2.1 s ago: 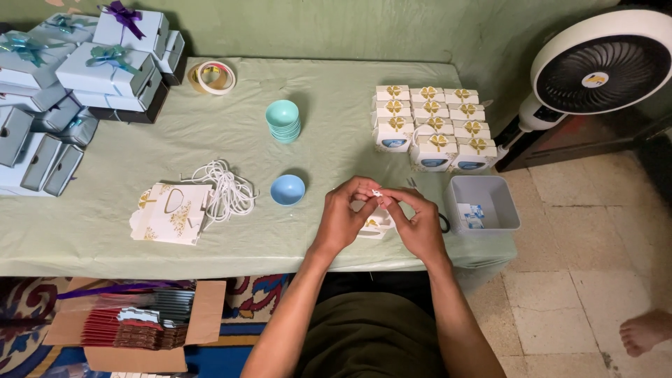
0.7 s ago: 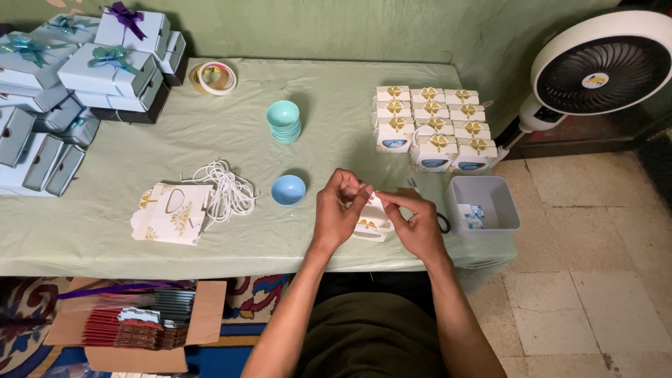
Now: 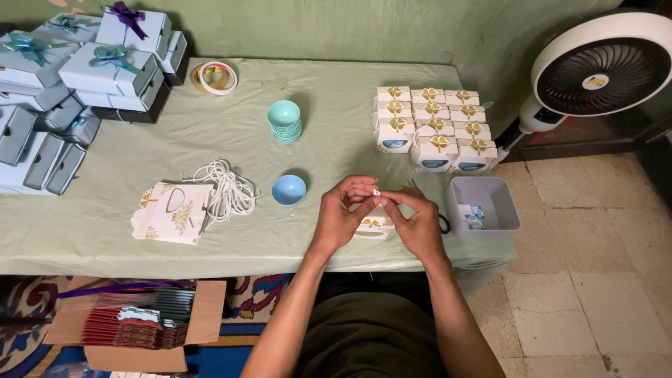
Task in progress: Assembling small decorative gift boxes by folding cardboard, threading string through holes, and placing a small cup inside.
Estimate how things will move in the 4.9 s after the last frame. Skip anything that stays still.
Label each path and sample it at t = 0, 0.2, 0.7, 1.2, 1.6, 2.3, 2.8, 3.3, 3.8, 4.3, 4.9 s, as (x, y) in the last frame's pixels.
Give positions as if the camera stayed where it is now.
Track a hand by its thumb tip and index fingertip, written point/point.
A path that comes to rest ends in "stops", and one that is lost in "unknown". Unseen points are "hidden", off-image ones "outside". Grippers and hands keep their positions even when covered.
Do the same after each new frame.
left hand: (382, 200)/(375, 182) (379, 198)/(375, 182) (373, 191)/(370, 178) (381, 199)/(375, 185) (378, 194)/(376, 188) (377, 192)/(373, 180) (370, 187)/(370, 185) (369, 189)/(361, 179) (365, 188)/(344, 195) (383, 201)/(363, 182) (376, 192)/(361, 184)

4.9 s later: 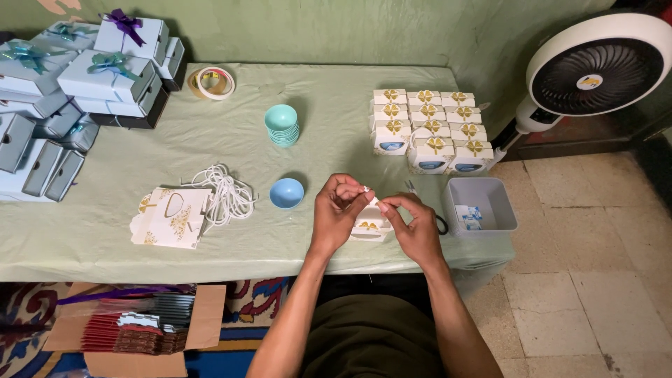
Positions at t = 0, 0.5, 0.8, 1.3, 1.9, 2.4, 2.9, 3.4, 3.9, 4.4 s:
white gift box with gold print: (369, 223) (368, 223) (373, 222) (376, 224) (375, 226) (367, 216) (355, 206) (358, 202) (363, 200) (360, 207)
short white string: (371, 195) (370, 195) (396, 225) (393, 224) (423, 216) (423, 215) (400, 238) (391, 237) (387, 234) (395, 218)
left hand: (373, 194)/(358, 186) (371, 192)/(357, 185) (376, 200)/(374, 191) (376, 209)/(375, 202) (394, 221)/(388, 212) (379, 231)/(375, 228) (342, 224)/(351, 220) (346, 219)/(356, 208) (361, 212)/(359, 212) (358, 213)/(355, 214)
right hand: (382, 205)/(379, 204) (380, 206)/(377, 205) (407, 203)/(402, 194) (393, 227)/(399, 217) (429, 217)/(436, 212) (435, 222)/(444, 208) (410, 247)/(408, 222) (404, 244)/(403, 233) (392, 241)/(392, 232) (420, 229)/(412, 215)

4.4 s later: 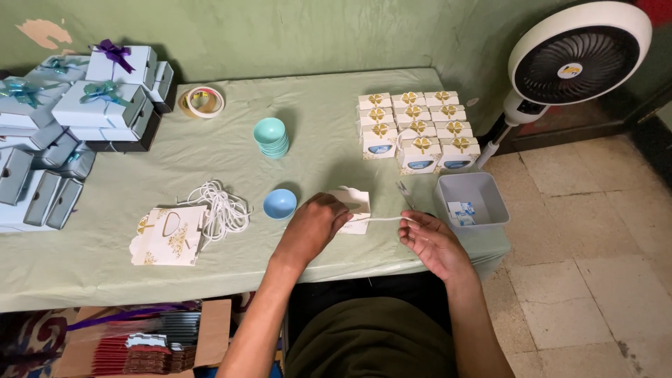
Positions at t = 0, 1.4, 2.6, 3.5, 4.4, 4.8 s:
short white string: (386, 218) (383, 228) (369, 213) hidden (370, 218) (375, 231)
left hand: (349, 217)/(346, 218) (372, 213)/(360, 218) (353, 215)/(360, 210) (355, 219)/(356, 217) (361, 224)/(368, 212) (359, 224)/(373, 211)
right hand: (413, 227)/(404, 214) (388, 215)/(383, 208) (372, 218)/(368, 211) (368, 219)/(366, 210) (374, 219)/(375, 210) (375, 219)/(380, 212)

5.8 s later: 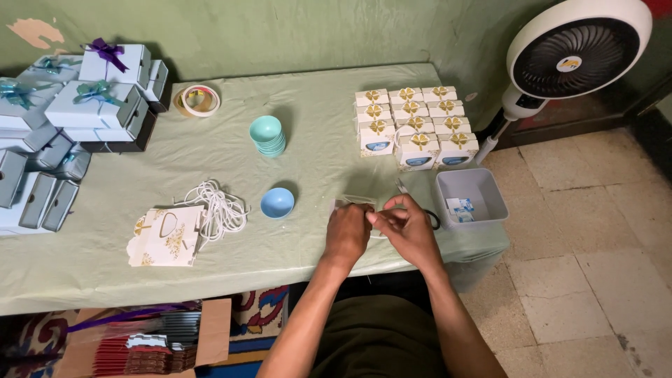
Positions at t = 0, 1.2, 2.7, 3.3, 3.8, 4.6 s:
short white string: (375, 234) (371, 231) (360, 205) (362, 203) (360, 201) (362, 209)
left hand: (368, 220)/(373, 219) (355, 205)/(355, 208) (350, 201)/(357, 204) (353, 201)/(361, 194) (358, 201)/(360, 200) (359, 205)/(363, 202)
right hand: (373, 222)/(383, 211) (380, 209)/(385, 202) (367, 209)/(362, 200) (364, 211)/(361, 205) (365, 214)/(363, 201) (369, 203)/(361, 194)

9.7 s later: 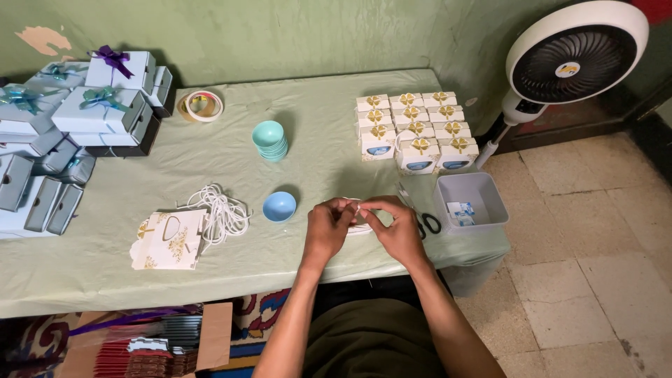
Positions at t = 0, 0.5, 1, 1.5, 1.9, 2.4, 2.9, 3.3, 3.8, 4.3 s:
right hand: (364, 212)/(359, 205) (364, 213)/(359, 207) (365, 210)/(372, 199) (363, 212)/(374, 194) (363, 211)/(377, 194) (364, 213)/(377, 196) (366, 216)/(370, 200) (366, 215)/(364, 206) (371, 213)/(359, 205) (375, 215)/(358, 205)

